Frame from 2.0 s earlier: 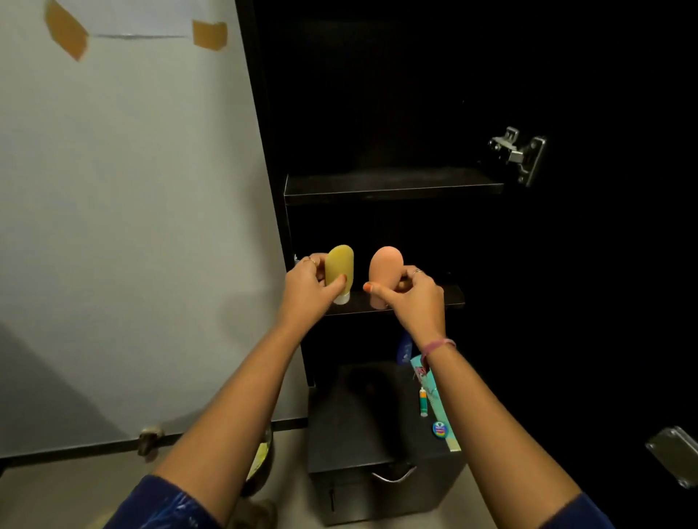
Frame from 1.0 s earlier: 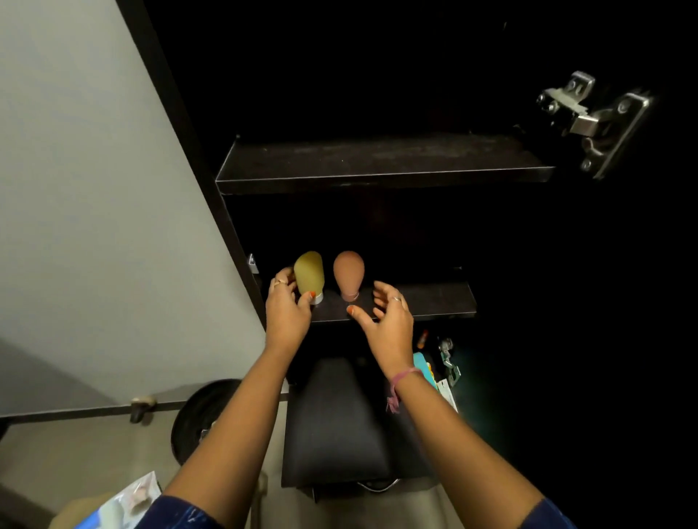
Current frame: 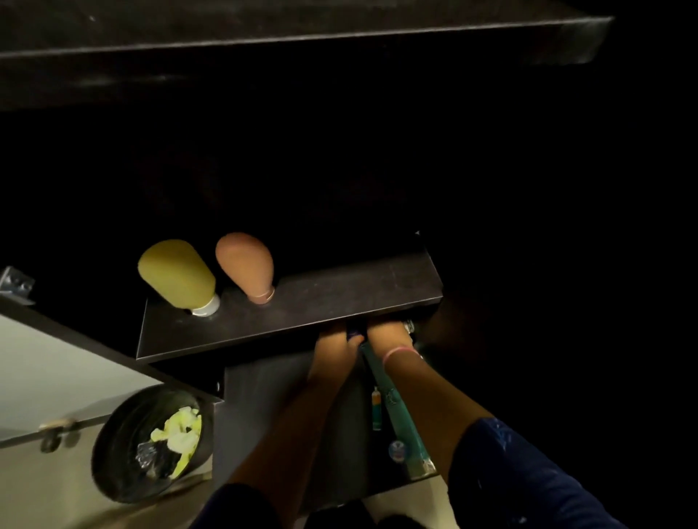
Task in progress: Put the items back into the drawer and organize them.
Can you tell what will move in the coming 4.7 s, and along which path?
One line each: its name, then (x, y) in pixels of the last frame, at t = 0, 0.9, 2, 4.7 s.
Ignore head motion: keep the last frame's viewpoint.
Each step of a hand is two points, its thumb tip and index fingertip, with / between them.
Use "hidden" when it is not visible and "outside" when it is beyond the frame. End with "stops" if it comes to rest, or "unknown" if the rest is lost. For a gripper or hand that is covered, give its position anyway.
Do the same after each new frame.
blue Nivea lotion bottle: (356, 333) (323, 252) (323, 243) (323, 264)
orange lip balm stick: (382, 306) (395, 237) (382, 261) (382, 261)
teal comb: (394, 406) (394, 406) (394, 406) (386, 370)
yellow patterned comb: (418, 466) (418, 466) (418, 466) (433, 438)
left hand: (356, 335)/(347, 329) (348, 258)/(319, 206) (337, 273)/(292, 224) (370, 363)/(373, 353)
right hand: (371, 320)/(373, 317) (395, 238)/(400, 207) (402, 292)/(416, 252) (384, 396)/(395, 370)

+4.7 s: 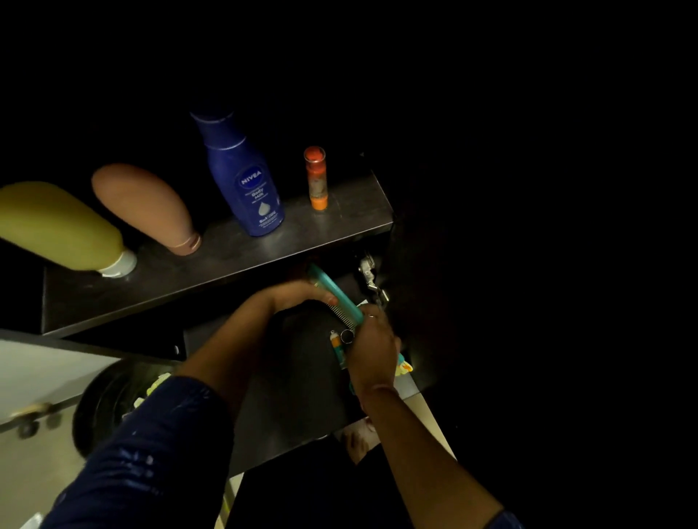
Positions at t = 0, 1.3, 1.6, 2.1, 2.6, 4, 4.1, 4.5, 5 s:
green and orange tube keychain: (338, 349) (338, 349) (338, 349) (338, 349) (338, 349) (340, 337) (337, 341) (313, 376) hidden
small round teal tin: (363, 386) (363, 386) (363, 386) (363, 386) (363, 386) (361, 380) (362, 382) (371, 364) (336, 152)

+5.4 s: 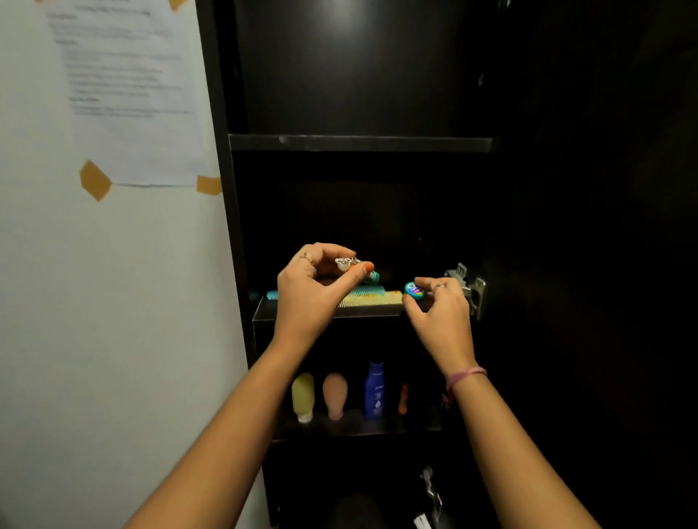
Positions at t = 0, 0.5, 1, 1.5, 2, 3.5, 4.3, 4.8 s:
green and orange tube keychain: (358, 268) (334, 241) (320, 146) (296, 109) (295, 130) hidden hidden hidden
small round teal tin: (414, 290) (421, 297) (426, 300) stops
white tube with red label: (422, 522) hidden hidden hidden hidden (426, 527) outside (364, 422)
left hand: (368, 267)/(356, 255) (340, 237)/(328, 223) (333, 144)/(320, 131) (286, 97)/(277, 80) (280, 116)/(273, 100) outside outside/(385, 509) (337, 424)/(352, 410)
right hand: (409, 294)/(416, 279) (426, 287)/(428, 269) (341, 152)/(342, 128) (300, 109)/(296, 92) (317, 121)/(309, 102) outside outside (383, 431)/(380, 413)

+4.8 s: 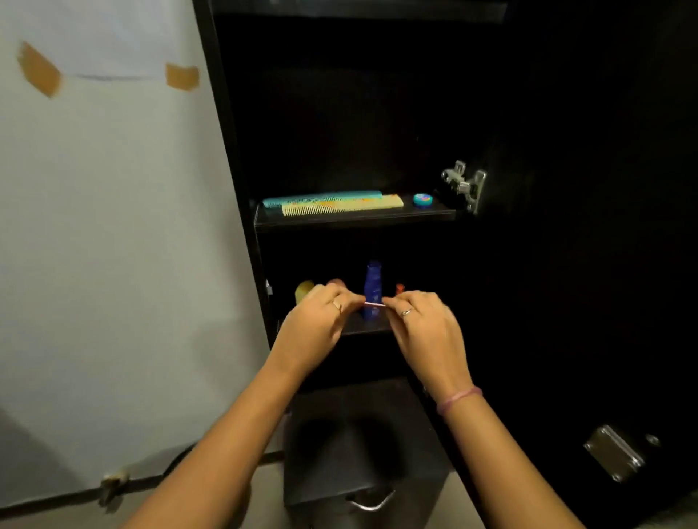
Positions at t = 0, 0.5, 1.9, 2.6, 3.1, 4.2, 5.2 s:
white tube with red label: (374, 304) outside outside outside outside hidden hidden
black mirrored cabinet door: (594, 262) (594, 262) (594, 262) (628, 238) (618, 241) (406, 202) (384, 167)
left hand: (349, 308)/(362, 297) outside (292, 244)/(291, 221) (197, 454)/(206, 424) (228, 459)/(239, 428) (288, 366)/(264, 307) (268, 297)/(250, 258)
right hand: (390, 313)/(386, 300) outside (510, 243)/(569, 198) outside outside (276, 284)/(268, 257) (268, 255)/(256, 217)

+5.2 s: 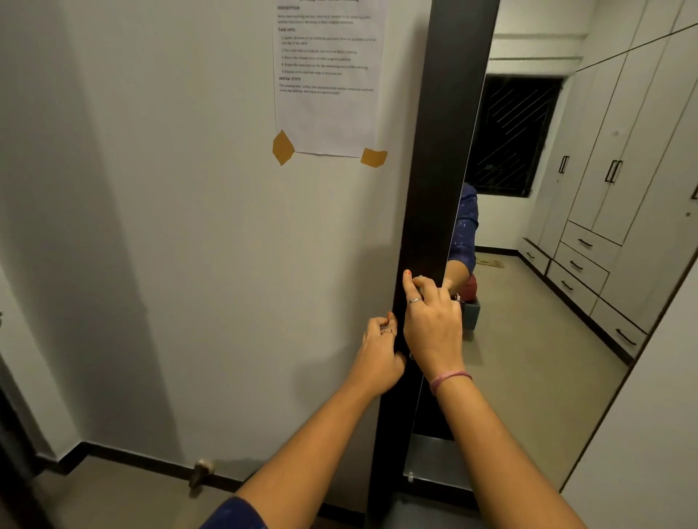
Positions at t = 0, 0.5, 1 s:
left hand: (402, 350)/(392, 309) (397, 352)/(391, 306) (373, 321)/(361, 281)

